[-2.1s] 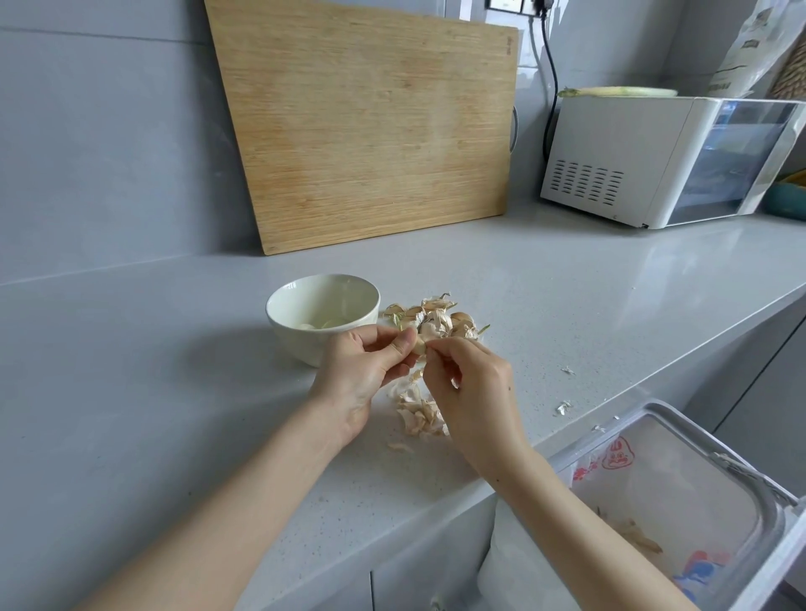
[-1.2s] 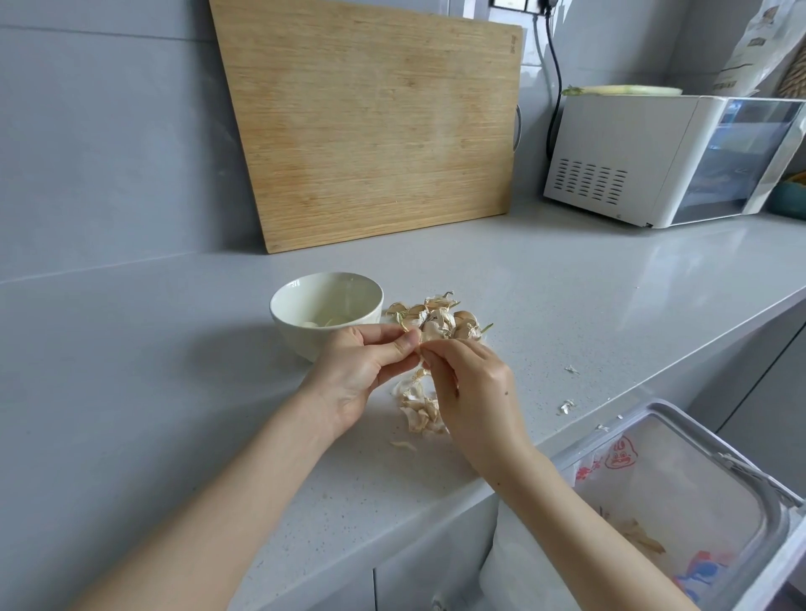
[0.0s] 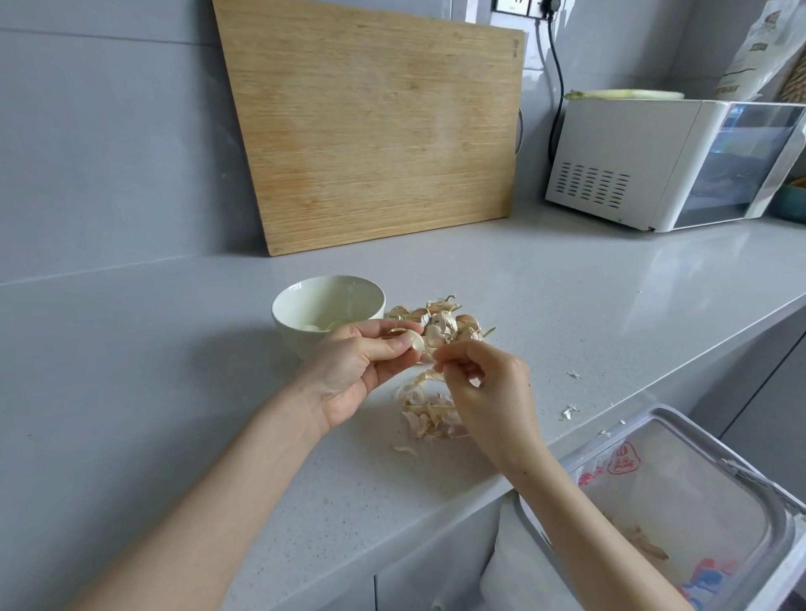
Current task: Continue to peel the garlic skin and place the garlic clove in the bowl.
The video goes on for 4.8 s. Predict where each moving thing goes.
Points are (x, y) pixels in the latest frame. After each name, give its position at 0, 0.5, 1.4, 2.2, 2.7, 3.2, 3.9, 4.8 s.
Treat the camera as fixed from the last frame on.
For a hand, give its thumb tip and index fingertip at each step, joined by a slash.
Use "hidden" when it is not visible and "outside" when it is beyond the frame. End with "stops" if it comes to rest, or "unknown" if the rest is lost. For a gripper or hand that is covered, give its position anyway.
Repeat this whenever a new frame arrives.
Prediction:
garlic clove: (413, 341) (421, 346) (430, 349) (435, 345) (429, 343) (430, 341) (420, 345) (423, 344)
left hand: (413, 342)/(423, 330) (424, 351)/(430, 338) (432, 357)/(425, 345) (432, 345)/(438, 332) (425, 343)/(424, 330) (430, 343)/(431, 324) (421, 338)/(427, 334) (422, 347)/(423, 334)
right hand: (453, 365)/(431, 360) (434, 347)/(424, 361) (440, 347)/(431, 366) (448, 339)/(454, 374) (441, 340)/(430, 356) (439, 347)/(433, 358) (434, 350)/(446, 363) (437, 348)/(426, 343)

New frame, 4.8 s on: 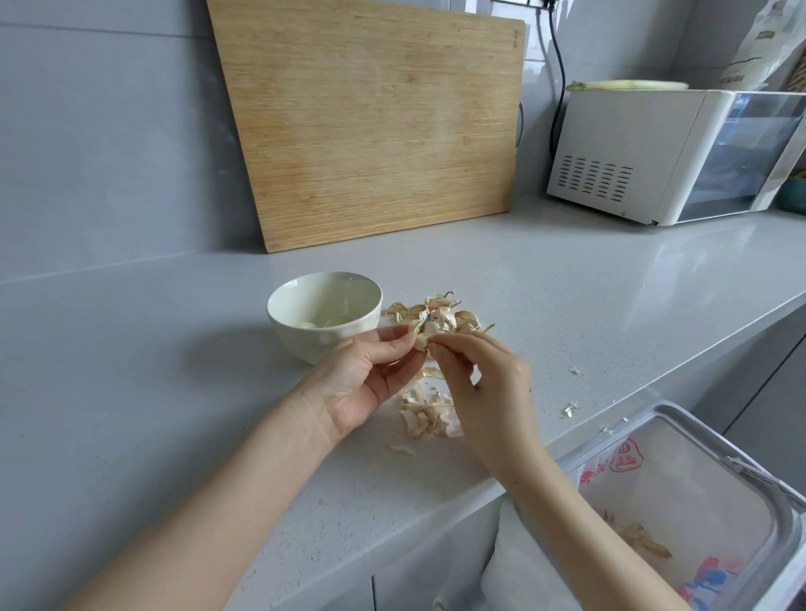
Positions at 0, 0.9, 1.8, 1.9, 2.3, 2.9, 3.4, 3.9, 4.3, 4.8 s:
garlic clove: (421, 341) (422, 345) (432, 349) (435, 350) (436, 350) (437, 355) (430, 348) (425, 356) (430, 353) (430, 347)
left hand: (419, 344)/(421, 331) (426, 340)/(441, 351) (446, 349)/(426, 370) (444, 355)/(425, 372) (448, 352)/(432, 363) (435, 336)/(420, 358) (421, 327)/(420, 355) (418, 332)/(408, 362) (427, 332)/(413, 358) (423, 327)/(421, 351)
right hand: (435, 345)/(424, 340) (423, 341)/(417, 341) (432, 344)/(441, 370) (434, 349)/(446, 373) (437, 343)/(449, 365) (433, 359)/(440, 365) (437, 344)/(435, 359) (426, 360)/(434, 376) (434, 356)/(435, 370) (439, 342)/(422, 356)

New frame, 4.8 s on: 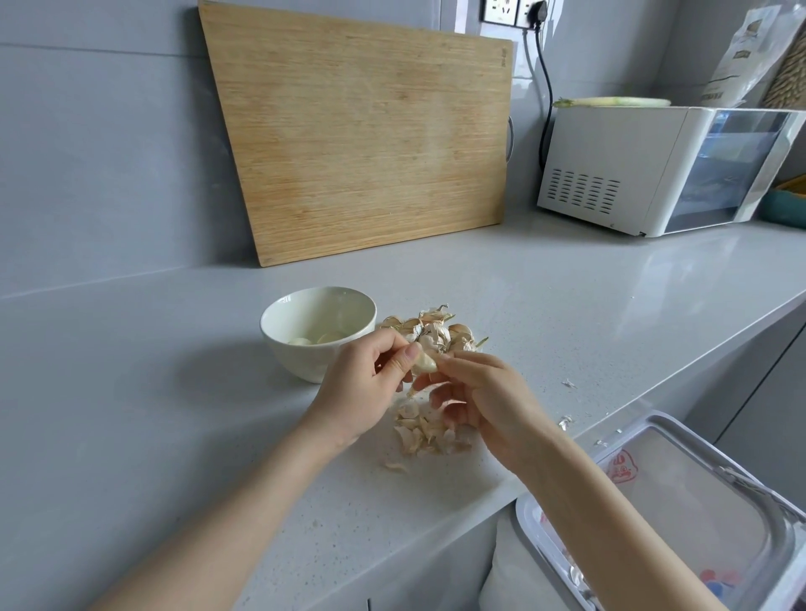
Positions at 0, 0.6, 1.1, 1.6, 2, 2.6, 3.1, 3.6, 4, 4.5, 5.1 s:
garlic clove: (424, 363) (425, 365) (424, 368) (427, 373) (438, 372) (435, 366) (433, 354) (452, 353) (437, 357) (319, 311) hidden
left hand: (417, 343)/(415, 366) (418, 348)/(413, 373) (422, 347)/(412, 375) (425, 354)/(420, 378) (431, 363)/(440, 371) (425, 360)/(433, 358) (409, 334)/(414, 339) (430, 363)/(428, 369) (436, 348)/(439, 346) (320, 306)/(315, 309) (415, 389)/(414, 394)
right hand: (433, 357)/(417, 372) (434, 356)/(436, 382) (424, 367)/(430, 390) (440, 367)/(441, 394) (456, 351)/(444, 371) (437, 377)/(425, 358) (438, 355)/(422, 363) (455, 351)/(452, 367) (433, 356)/(437, 374) (429, 407)/(433, 399) (459, 388)/(449, 382)

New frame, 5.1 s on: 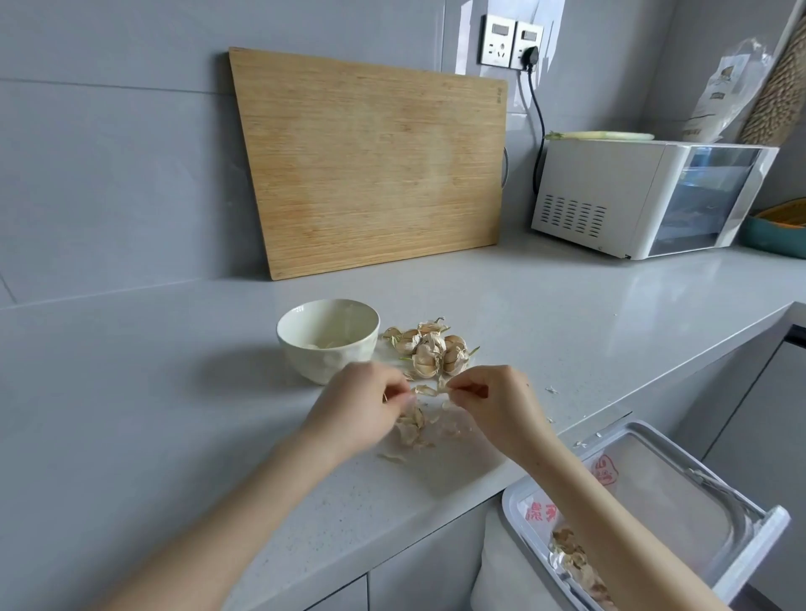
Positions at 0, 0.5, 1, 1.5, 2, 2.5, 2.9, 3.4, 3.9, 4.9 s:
small garlic clove: (442, 388) (429, 391) (421, 371) (418, 364) (411, 367) (417, 367) (418, 369) (411, 373) (419, 369) (414, 361)
left hand: (413, 390)/(411, 395) (409, 396)/(410, 397) (415, 364)/(415, 361) (405, 345)/(409, 369) (414, 356)/(400, 382) (416, 353)/(405, 383) (417, 354)/(411, 381) (417, 358)/(410, 385) (420, 355)/(423, 381) (411, 355)/(426, 376)
right hand: (452, 391)/(443, 385) (446, 387)/(435, 392) (418, 382)/(426, 377) (423, 366)/(417, 372) (408, 371)/(417, 397) (415, 371)/(409, 390) (417, 371)/(413, 387) (412, 377)/(412, 383) (416, 370)/(424, 391) (416, 359)/(409, 365)

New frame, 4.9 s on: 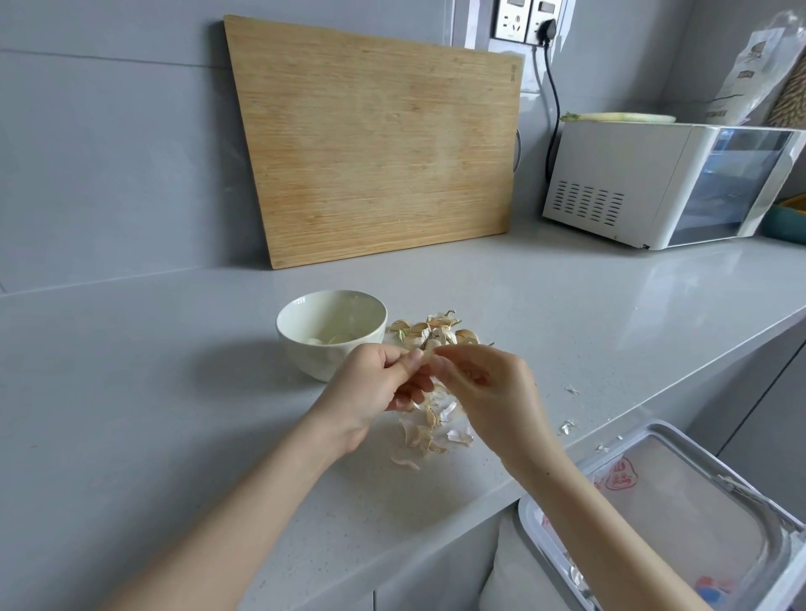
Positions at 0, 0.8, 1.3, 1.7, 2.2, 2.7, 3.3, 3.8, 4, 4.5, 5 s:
small garlic clove: (426, 359) (431, 363) (435, 365) (436, 359) (437, 351) (434, 362) (436, 367) (436, 367) (434, 366) (447, 357) (443, 362)
left hand: (422, 352)/(438, 375) (434, 352)/(439, 375) (434, 355)/(433, 374) (426, 348)/(432, 374) (428, 341)/(433, 361) (429, 349)/(418, 376) (404, 367)/(405, 380) (429, 350)/(420, 372) (420, 348)/(419, 370) (444, 351)/(446, 371) (441, 346)/(443, 374)
right hand: (428, 357)/(421, 363) (434, 359)/(431, 366) (433, 370)/(428, 371) (442, 359)/(433, 363) (439, 356)/(431, 362) (449, 364)/(444, 375) (443, 367)/(441, 373) (442, 371)/(439, 385) (442, 369)/(438, 378) (449, 362)/(443, 367) (444, 371)/(443, 383)

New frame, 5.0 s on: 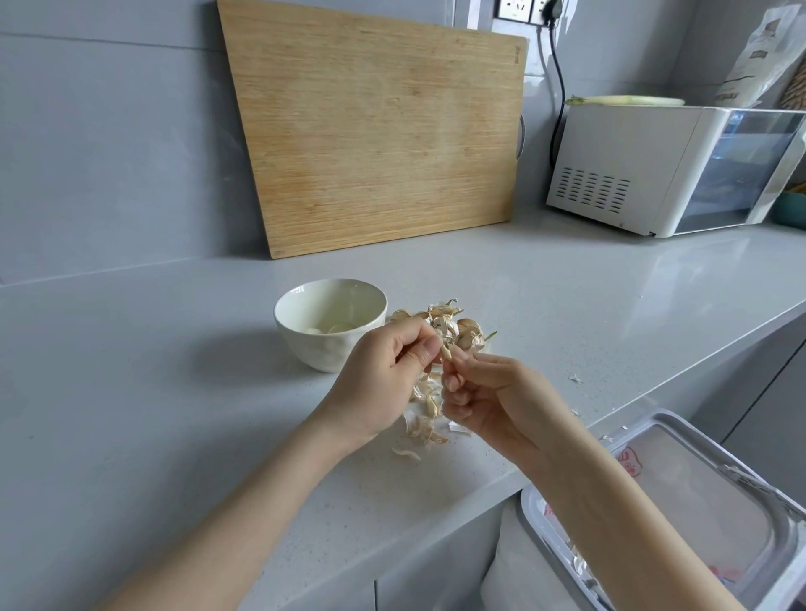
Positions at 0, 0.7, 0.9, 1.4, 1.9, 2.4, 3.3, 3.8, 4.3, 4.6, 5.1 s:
small garlic clove: (445, 350) (453, 347) (455, 350) (446, 349) (459, 343) (448, 337) (434, 356) (436, 358) (442, 357) (428, 350) (433, 355)
left hand: (442, 335)/(444, 363) (447, 356)/(449, 348) (457, 350)/(455, 336) (440, 346)/(444, 347) (432, 339)/(410, 374) (413, 321)/(402, 348) (430, 340)/(415, 366) (429, 343)/(426, 370) (438, 345)/(420, 371) (424, 356)/(431, 362) (426, 342)/(423, 380)
right hand: (445, 360)/(444, 372) (458, 336)/(456, 371) (458, 330)/(440, 373) (455, 343)/(453, 387) (466, 332)/(452, 366) (443, 339)/(442, 382) (436, 361)/(424, 362) (443, 356)/(444, 382) (445, 359)/(457, 379) (446, 341)/(453, 375) (439, 342)/(446, 385)

